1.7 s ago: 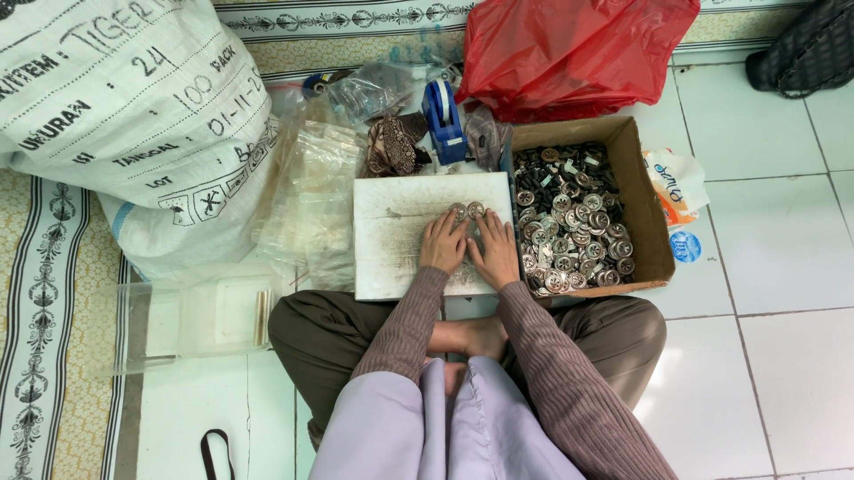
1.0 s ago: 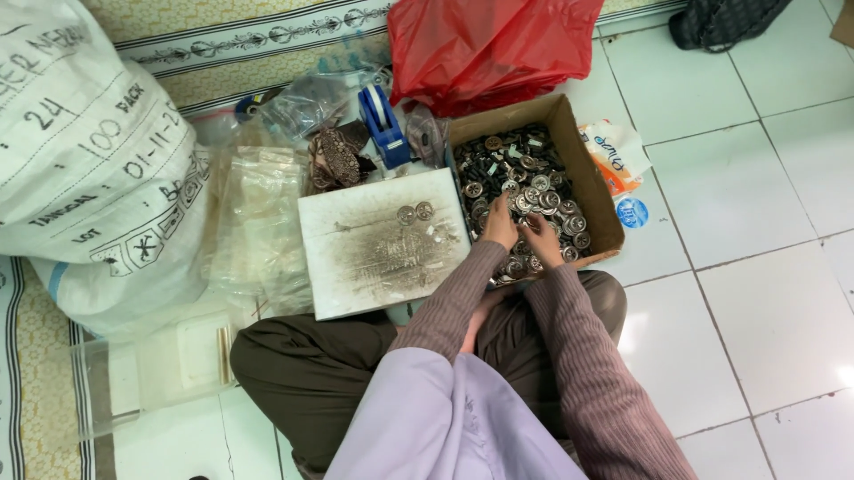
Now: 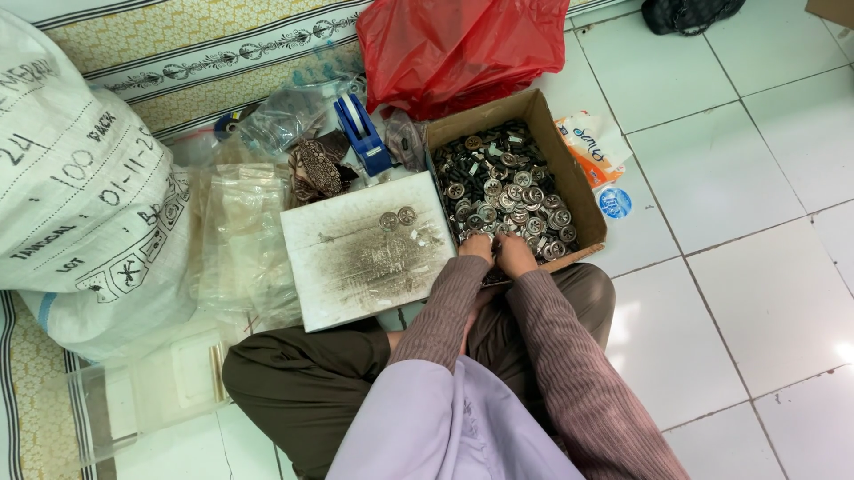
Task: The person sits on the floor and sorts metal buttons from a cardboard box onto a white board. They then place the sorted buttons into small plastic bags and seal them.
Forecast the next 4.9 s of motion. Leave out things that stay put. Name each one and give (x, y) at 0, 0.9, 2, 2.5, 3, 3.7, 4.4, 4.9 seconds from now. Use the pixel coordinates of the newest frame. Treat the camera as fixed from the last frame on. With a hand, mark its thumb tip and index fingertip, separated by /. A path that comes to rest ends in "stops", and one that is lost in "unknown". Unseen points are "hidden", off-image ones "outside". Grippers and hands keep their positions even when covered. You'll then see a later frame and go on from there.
round silver metal button: hidden hidden (501, 208) (377, 227) (374, 229) (371, 231) (367, 217) (367, 217)
left hand: (488, 251)/(487, 240) (487, 215)/(480, 201) (494, 215)/(499, 210) (380, 231)/(380, 224) (396, 246)/(391, 236) (393, 243)/(390, 235) (491, 228)/(496, 208) (487, 229)/(491, 214)
right hand: (500, 250)/(496, 240) (515, 215)/(518, 212) (505, 216)/(509, 198) (398, 255)/(401, 226) (398, 254)/(393, 226) (411, 246)/(414, 212) (483, 238)/(488, 230) (484, 245)/(484, 226)

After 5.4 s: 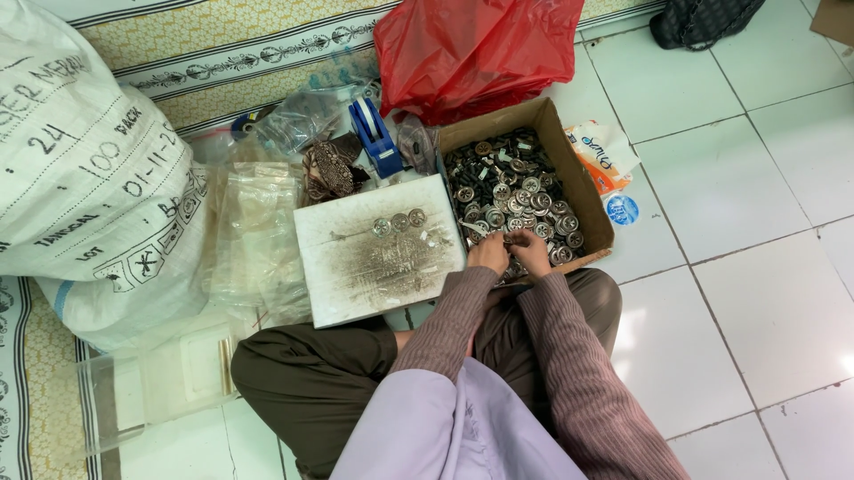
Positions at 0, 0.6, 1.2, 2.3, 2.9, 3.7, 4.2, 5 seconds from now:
round silver metal button: (507, 240) (506, 229) (497, 233) (423, 249) stops
left hand: (501, 246)/(499, 235) (503, 229)/(503, 227) (497, 241)/(488, 216) (428, 262)/(417, 239) (429, 255)/(417, 232) (493, 275)/(482, 271) (502, 262)/(500, 252) (504, 243)/(500, 236)
right hand: (508, 243)/(505, 232) (504, 234)/(511, 213) (506, 237)/(503, 230) (435, 260)/(421, 237) (464, 240)/(466, 209) (500, 280)/(504, 253) (502, 261)/(503, 255) (516, 249)/(516, 239)

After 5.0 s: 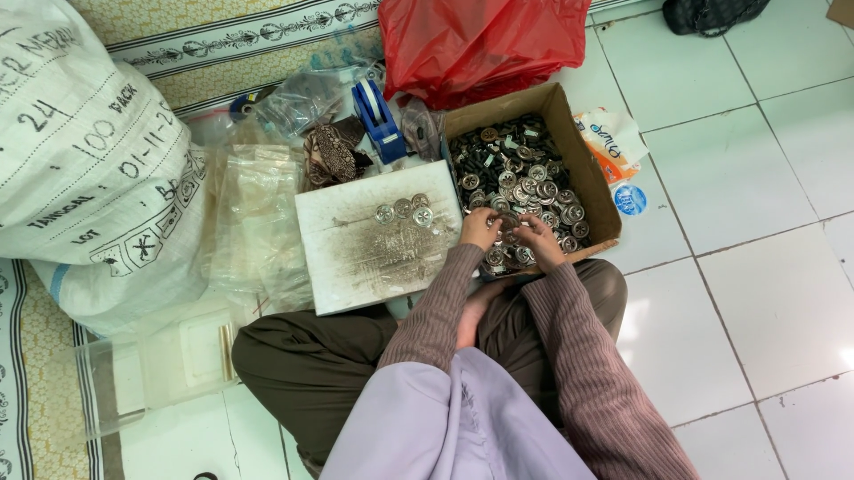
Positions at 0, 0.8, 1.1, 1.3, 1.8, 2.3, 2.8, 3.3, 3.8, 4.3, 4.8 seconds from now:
round silver metal button: (507, 219) (507, 217) (459, 211) (404, 224) (397, 227) stops
left hand: (500, 221)/(496, 214) (502, 218)/(502, 213) (454, 220)/(458, 212) (401, 226)/(403, 215) (408, 236)/(401, 227) (408, 238)/(409, 226) (427, 216)/(420, 192) (498, 271)/(508, 227) (494, 263)/(501, 231) (493, 256)/(497, 235) (493, 249)/(496, 238)
right hand: (512, 227)/(513, 217) (512, 220)/(509, 219) (465, 216)/(466, 199) (420, 231)/(416, 216) (414, 247)/(413, 223) (418, 240)/(417, 216) (483, 213)/(478, 196) (496, 259)/(503, 236) (499, 259)/(501, 247) (493, 248)/(497, 243) (491, 250)/(498, 236)

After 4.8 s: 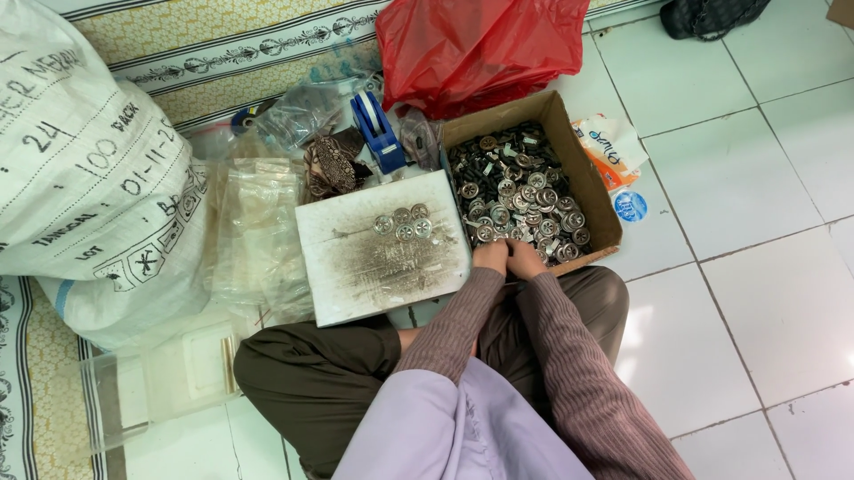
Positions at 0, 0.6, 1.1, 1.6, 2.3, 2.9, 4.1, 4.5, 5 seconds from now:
round silver metal button: hidden (514, 226) (465, 219) (391, 237) (387, 238) stops
left hand: (497, 250)/(500, 240) (511, 232)/(508, 219) (457, 224)/(457, 214) (387, 236)/(385, 227) (394, 243)/(392, 225) (454, 225)/(442, 203) (494, 259)/(492, 248) (496, 252)/(496, 243) (493, 228)/(484, 221)
right hand: (495, 251)/(502, 238) (522, 225)/(523, 221) (476, 219)/(480, 203) (402, 259)/(403, 230) (402, 261)/(404, 232) (483, 202)/(495, 181) (500, 257)/(500, 237) (501, 243)/(502, 238) (501, 232)/(506, 225)

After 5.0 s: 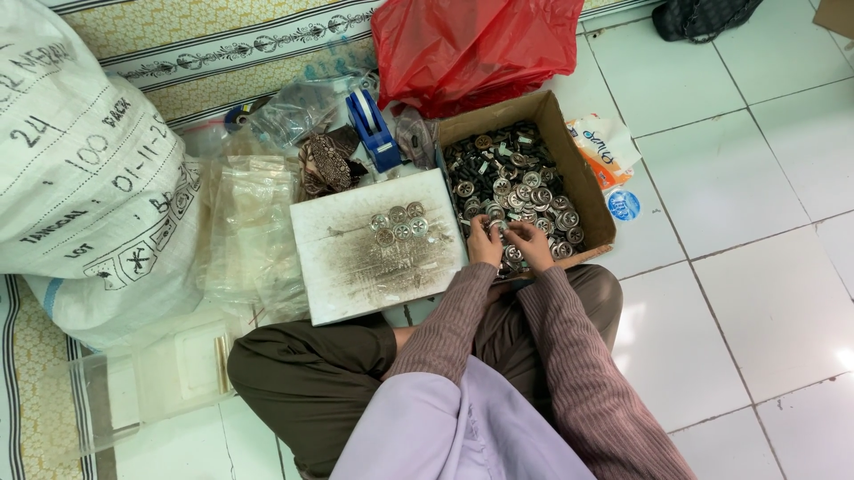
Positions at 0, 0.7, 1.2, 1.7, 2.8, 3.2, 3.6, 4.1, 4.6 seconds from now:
round silver metal button: (499, 228) (509, 224) (507, 222) (508, 221) (422, 244) stops
left hand: (493, 225)/(485, 219) (507, 227)/(497, 219) (492, 225)/(487, 215) (504, 224)/(503, 221) (412, 249)/(404, 230) (406, 246)/(401, 227) (504, 227)/(502, 199) (483, 260)/(483, 235) (488, 253)/(486, 236)
right hand: (501, 229)/(506, 223) (516, 222)/(517, 219) (518, 220)/(518, 210) (512, 221)/(509, 217) (425, 243)/(424, 233) (449, 222)/(448, 211) (507, 226)/(519, 213) (492, 256)/(498, 237) (495, 252)/(495, 241)

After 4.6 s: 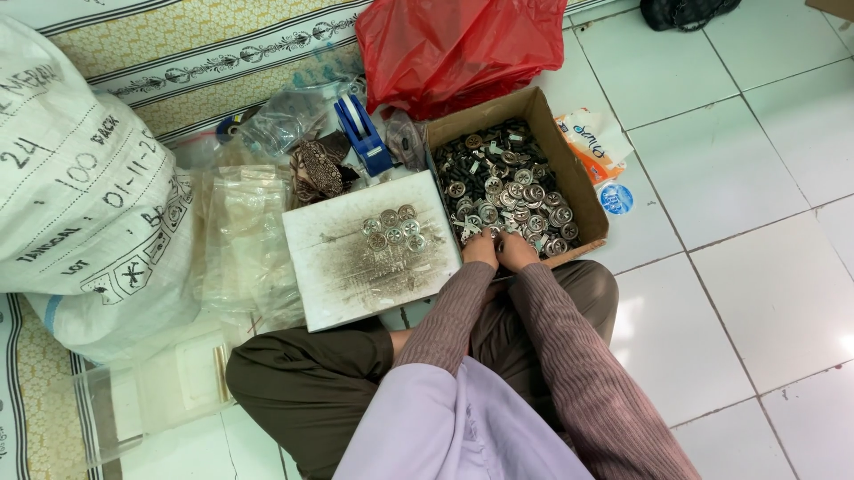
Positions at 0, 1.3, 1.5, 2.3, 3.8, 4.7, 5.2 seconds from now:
round silver metal button: hidden (495, 223) (459, 222) (403, 251) stops
left hand: (488, 253)/(485, 236) (496, 221)/(492, 217) (456, 223)/(451, 219) (397, 252)/(390, 241) (484, 247)/(484, 220) (487, 238)/(486, 235) (490, 230)/(490, 222)
right hand: (495, 252)/(495, 241) (503, 228)/(504, 218) (489, 224)/(486, 213) (414, 266)/(414, 239) (487, 234)/(493, 224) (491, 234)/(491, 226) (505, 223)/(508, 218)

